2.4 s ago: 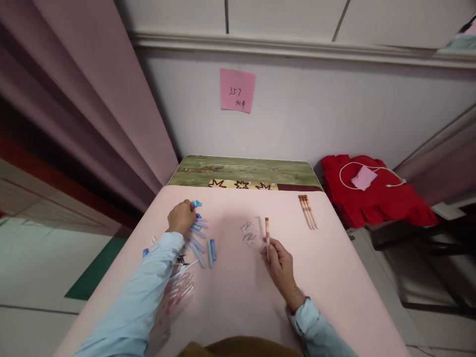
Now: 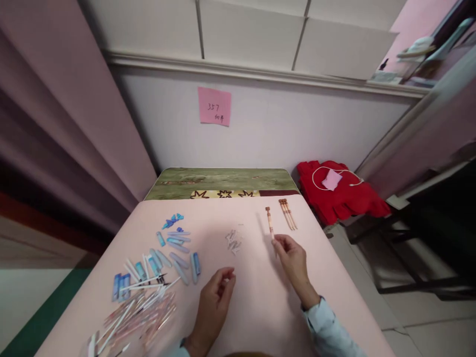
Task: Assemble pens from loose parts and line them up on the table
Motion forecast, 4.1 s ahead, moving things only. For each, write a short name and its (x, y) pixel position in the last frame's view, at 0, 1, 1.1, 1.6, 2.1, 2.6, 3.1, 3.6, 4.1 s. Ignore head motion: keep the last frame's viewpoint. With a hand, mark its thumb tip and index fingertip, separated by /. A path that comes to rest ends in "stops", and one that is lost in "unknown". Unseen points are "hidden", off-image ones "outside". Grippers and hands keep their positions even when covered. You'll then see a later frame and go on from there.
beige pen with brown top: (271, 227) (282, 209) (281, 209) (281, 209) (282, 211) (283, 223) stops
left hand: (234, 277)/(234, 271) (236, 289)/(240, 287) (237, 289)/(240, 286) (237, 289)/(239, 287) (236, 291)/(241, 290) (235, 297)/(241, 295) stops
right hand: (274, 241)/(273, 241) (286, 219)/(286, 221) (285, 219)/(286, 221) (286, 216)/(287, 219) (282, 220)/(284, 222) (249, 254)/(249, 257) stops

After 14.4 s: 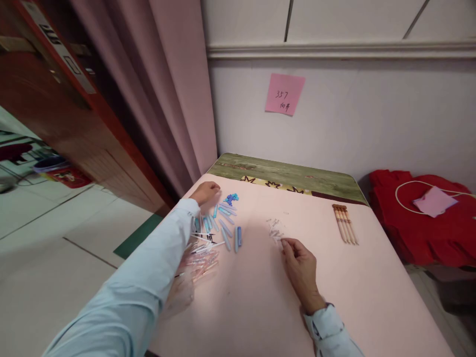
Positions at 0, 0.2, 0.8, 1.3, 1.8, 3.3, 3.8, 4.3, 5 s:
long pale blue pen barrel: (236, 240) (236, 240) (236, 240) (236, 240) (236, 240) hidden (245, 227) (267, 289) (260, 234)
right hand: (284, 243)/(281, 243) (283, 243)/(281, 243) (283, 245)/(281, 244) (283, 244)/(280, 244) (283, 244)/(281, 244) (293, 240)/(288, 241) (278, 246)/(274, 244) unknown

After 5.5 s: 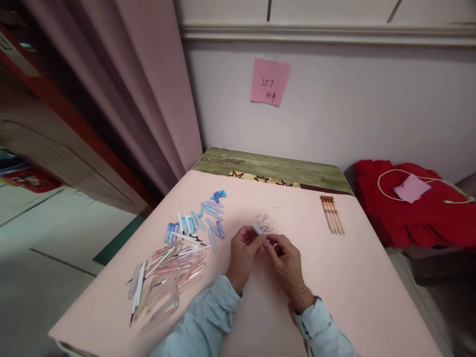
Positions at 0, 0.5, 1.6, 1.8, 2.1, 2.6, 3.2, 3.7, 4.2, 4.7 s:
long pale blue pen barrel: (261, 235) (259, 235) (246, 253) (246, 254) (246, 254) (247, 254) (247, 254) (249, 253) stops
short blue pen grip section: hidden hidden hidden hidden hidden hidden hidden hidden (248, 212) (237, 205)
left hand: (266, 235)/(259, 237) (254, 230)/(254, 228) (204, 214)/(198, 210) (218, 218)/(206, 210) (218, 214)/(207, 211) (211, 212)/(208, 210) (225, 219)/(226, 222) (243, 205)/(244, 205) (252, 211)/(245, 206) (241, 201)/(241, 200)
right hand: (266, 242)/(264, 238) (266, 243)/(267, 235) (257, 254)/(254, 252) (256, 255)/(254, 252) (258, 253)/(255, 251) (259, 251)/(256, 252) (260, 250)/(256, 252) (264, 245)/(260, 247) (282, 225)/(280, 225) (266, 216)/(261, 214)

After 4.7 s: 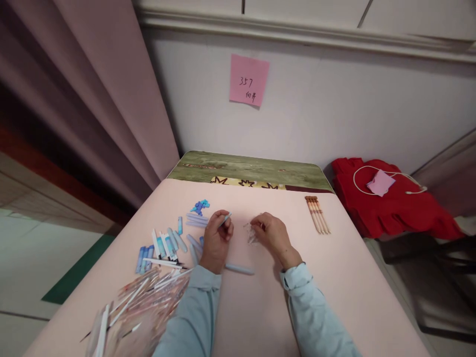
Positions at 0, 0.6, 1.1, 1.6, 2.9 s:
short blue pen grip section: (224, 220) (233, 215) (235, 219) (232, 219) (234, 225)
small metal spring: hidden (252, 226) (252, 216) stops
left hand: (228, 216)/(228, 214) (236, 216)/(238, 214) (239, 221)/(238, 216) (235, 221)/(234, 217) (238, 224)/(239, 222)

